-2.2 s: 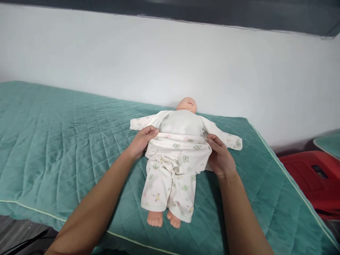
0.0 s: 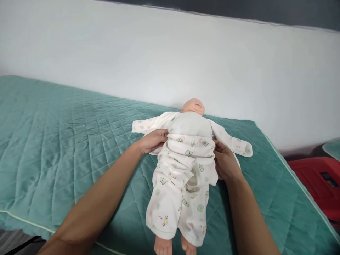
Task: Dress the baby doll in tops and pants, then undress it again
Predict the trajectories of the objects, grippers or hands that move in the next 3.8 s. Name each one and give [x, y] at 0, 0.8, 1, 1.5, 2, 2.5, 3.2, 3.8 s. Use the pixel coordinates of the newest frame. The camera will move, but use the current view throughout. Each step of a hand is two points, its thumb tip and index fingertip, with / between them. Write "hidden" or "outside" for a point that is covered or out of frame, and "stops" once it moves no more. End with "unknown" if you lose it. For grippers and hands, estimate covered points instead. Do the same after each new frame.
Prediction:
white patterned baby pants: [183, 181] [184, 179] [183, 179] [182, 183] [181, 182] [185, 174] stops
left hand: [172, 143]/[173, 138] [172, 140]/[171, 141] [168, 136]/[169, 133] [182, 145]/[179, 139] [182, 133]/[175, 134] [183, 122]/[177, 123] [170, 133]/[169, 133] [169, 131]/[169, 133]
right hand: [206, 148]/[206, 142] [207, 146]/[208, 143] [210, 144]/[212, 143] [203, 146]/[205, 142] [200, 140]/[206, 147] [204, 124]/[208, 133] [209, 140]/[210, 142] [209, 145]/[207, 142]

